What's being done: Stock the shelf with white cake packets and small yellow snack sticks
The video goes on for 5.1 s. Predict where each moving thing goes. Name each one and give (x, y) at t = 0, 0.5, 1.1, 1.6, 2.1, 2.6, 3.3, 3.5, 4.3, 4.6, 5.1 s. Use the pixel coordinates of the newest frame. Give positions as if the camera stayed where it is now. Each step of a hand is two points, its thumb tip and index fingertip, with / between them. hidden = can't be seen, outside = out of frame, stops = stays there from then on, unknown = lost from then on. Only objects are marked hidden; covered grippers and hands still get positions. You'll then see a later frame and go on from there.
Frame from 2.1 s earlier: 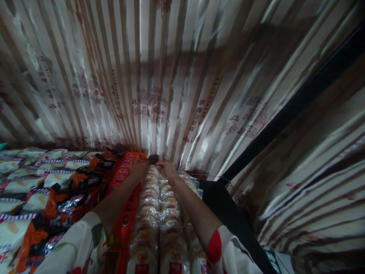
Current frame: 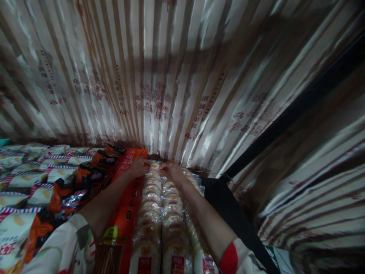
left hand: (148, 168)/(150, 167) (148, 167)/(150, 167) (148, 165)/(151, 164) (146, 167)/(146, 169) (144, 174)/(147, 175) (146, 172)/(148, 171) (145, 173)/(147, 173) (145, 173)/(146, 173) (144, 178)/(147, 178) (145, 176)/(147, 176) (144, 182)/(144, 186)
right hand: (161, 172)/(159, 171) (161, 167)/(160, 169) (161, 167)/(160, 164) (162, 170)/(159, 170) (162, 174)/(159, 174) (164, 174)/(162, 175) (164, 174)/(162, 172) (161, 176)/(159, 175) (162, 181)/(161, 182) stops

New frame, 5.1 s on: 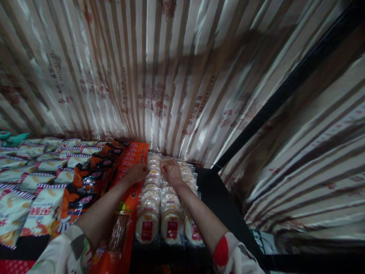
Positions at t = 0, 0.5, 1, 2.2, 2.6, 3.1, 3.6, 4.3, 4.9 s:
left hand: (147, 170)/(146, 173) (145, 173)/(147, 175) (146, 173)/(147, 173) (143, 171)/(143, 172) (143, 179)/(145, 180) (145, 177)/(145, 178) (144, 177)/(143, 178) (146, 188)/(144, 190) (144, 188)/(146, 189)
right hand: (163, 169)/(161, 169) (163, 169)/(160, 166) (161, 175)/(160, 175) (162, 172)/(160, 173) (161, 172)/(160, 173) (160, 179)/(159, 179) stops

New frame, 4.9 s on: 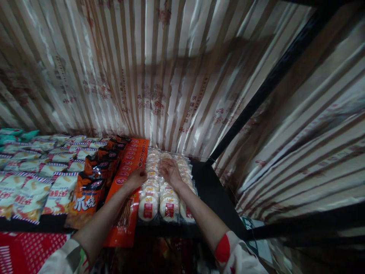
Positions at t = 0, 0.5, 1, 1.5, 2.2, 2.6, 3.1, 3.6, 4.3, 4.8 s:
right hand: (160, 170)/(159, 169) (159, 175)/(157, 174) (160, 174)/(158, 175) (161, 174)/(158, 176) (161, 174)/(158, 175) (160, 174)/(157, 173) (158, 181)/(156, 181) (159, 181)/(157, 183) (159, 180)/(157, 182) (159, 180)/(156, 178)

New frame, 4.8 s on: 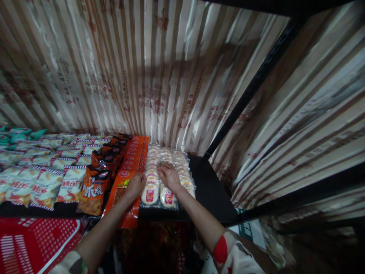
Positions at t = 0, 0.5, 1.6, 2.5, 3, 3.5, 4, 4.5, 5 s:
left hand: (144, 179)/(145, 181) (143, 177)/(145, 178) (147, 182)/(148, 184) (160, 148)/(162, 149) stops
right hand: (159, 172)/(157, 171) (156, 178)/(156, 178) (162, 171)/(160, 171) (174, 147)/(171, 149) (171, 148)/(169, 150) stops

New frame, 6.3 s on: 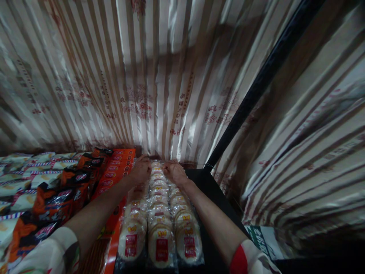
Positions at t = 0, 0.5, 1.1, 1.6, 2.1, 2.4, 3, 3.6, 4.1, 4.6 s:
left hand: (149, 169)/(151, 173) (149, 169)/(151, 173) (149, 169)/(151, 173) (150, 173)/(152, 174) (149, 172)/(152, 175) (149, 172)/(151, 176) (149, 172)/(151, 176) (150, 172)/(151, 176) (150, 173)/(153, 176) (151, 178)/(154, 179)
right hand: (165, 169)/(163, 171) (164, 169)/(162, 169) (164, 175)/(164, 177) (164, 173)/(164, 174) (165, 173)/(164, 174) (166, 180)/(165, 183) (166, 180)/(165, 181) (166, 180)/(166, 182) (165, 178)/(165, 181) (165, 176)/(165, 179)

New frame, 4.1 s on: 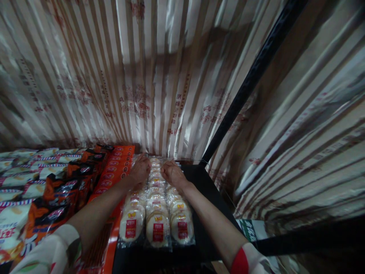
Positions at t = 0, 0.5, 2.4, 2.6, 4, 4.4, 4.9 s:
right hand: (163, 172)/(162, 174) (163, 170)/(162, 173) (163, 178)/(163, 181) (163, 178)/(163, 181) (164, 187)/(164, 189) (164, 187)/(163, 189) (163, 198)/(163, 198)

